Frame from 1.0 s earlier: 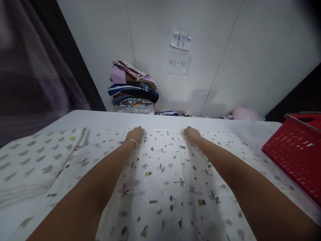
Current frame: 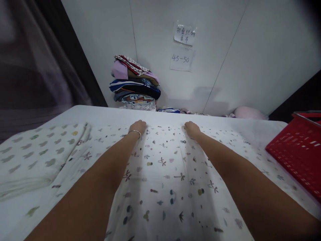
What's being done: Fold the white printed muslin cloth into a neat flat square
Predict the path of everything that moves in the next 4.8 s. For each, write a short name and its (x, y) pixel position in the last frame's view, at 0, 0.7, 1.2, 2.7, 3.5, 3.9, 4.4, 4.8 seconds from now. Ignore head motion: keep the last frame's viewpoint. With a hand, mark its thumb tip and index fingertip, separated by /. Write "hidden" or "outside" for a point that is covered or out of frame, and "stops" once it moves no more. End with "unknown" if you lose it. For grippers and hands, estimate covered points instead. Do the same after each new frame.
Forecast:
white printed muslin cloth: (169, 182) (168, 181) (168, 180) (163, 177) (161, 176) (160, 176) (160, 176) (163, 177)
left hand: (146, 126)/(145, 126) (153, 123)/(150, 123) (153, 126)/(152, 124) (161, 127)/(160, 126) (161, 127)/(160, 126) (160, 127)/(160, 126) stops
right hand: (186, 127)/(185, 127) (183, 125)/(183, 125) (181, 126)/(182, 125) (206, 128)/(204, 128) (222, 129)/(221, 128) (231, 131)/(231, 128) (232, 131)/(231, 132) (218, 129)/(220, 127)

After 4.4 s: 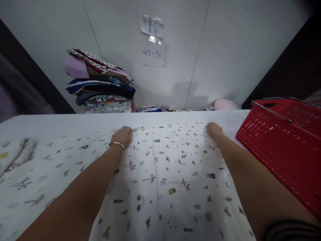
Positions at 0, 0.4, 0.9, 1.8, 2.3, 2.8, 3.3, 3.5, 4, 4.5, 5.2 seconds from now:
white printed muslin cloth: (140, 183) (144, 183) (144, 184) (147, 186) (149, 186) (150, 184) (149, 184) (150, 184) (150, 182) (150, 182) (144, 186)
left hand: (131, 131)/(132, 130) (132, 130)/(131, 132) (131, 129)/(130, 131) (115, 132)/(117, 132) (98, 137)/(103, 133) (95, 133)/(98, 132) (73, 139)/(75, 138) (72, 139)/(76, 136) (86, 145)/(78, 140) (82, 140)/(84, 135) (83, 133)/(87, 133)
right hand: (207, 125)/(207, 126) (195, 124)/(196, 122) (170, 125)/(169, 125) (148, 137)/(149, 131) unknown

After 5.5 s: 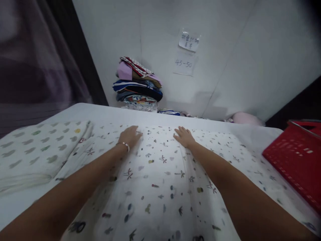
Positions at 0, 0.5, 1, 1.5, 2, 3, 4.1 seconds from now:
left hand: (141, 134)/(138, 127) (155, 148)/(152, 138) stops
right hand: (175, 136)/(175, 130) (187, 132)/(187, 128) (208, 134)/(204, 132) (208, 130)/(205, 129) (217, 135)/(213, 131) (232, 134)/(231, 131) (212, 139)/(212, 135)

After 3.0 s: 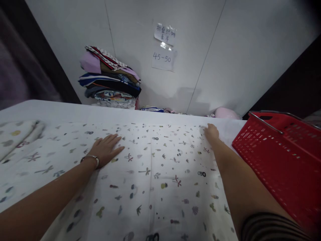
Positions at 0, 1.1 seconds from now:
right hand: (206, 129)/(206, 126) (186, 134)/(188, 130)

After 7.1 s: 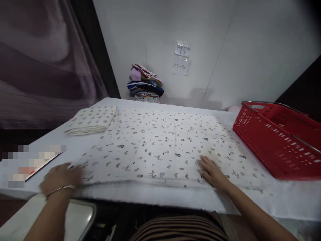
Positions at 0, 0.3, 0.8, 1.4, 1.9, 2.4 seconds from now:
white printed muslin cloth: (167, 143) (167, 143) (167, 143) (167, 143) (165, 144) (174, 143)
left hand: (79, 165)/(72, 164) (130, 144)/(126, 138) (117, 138)/(113, 137) (91, 158)/(82, 162) (74, 169)/(70, 172) (113, 151)/(111, 146)
right hand: (201, 171)/(198, 161) (187, 148)/(188, 140) (188, 144)/(190, 138) (188, 144)/(190, 138) (179, 144)/(180, 138) (97, 172)/(104, 153)

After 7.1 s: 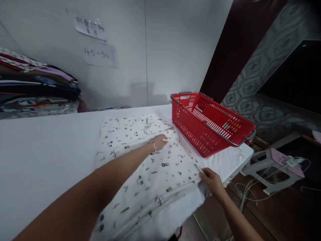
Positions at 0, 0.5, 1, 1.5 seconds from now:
right hand: (201, 173)/(200, 173) (202, 173)/(203, 175) (202, 173)/(205, 174) (206, 165)/(208, 166)

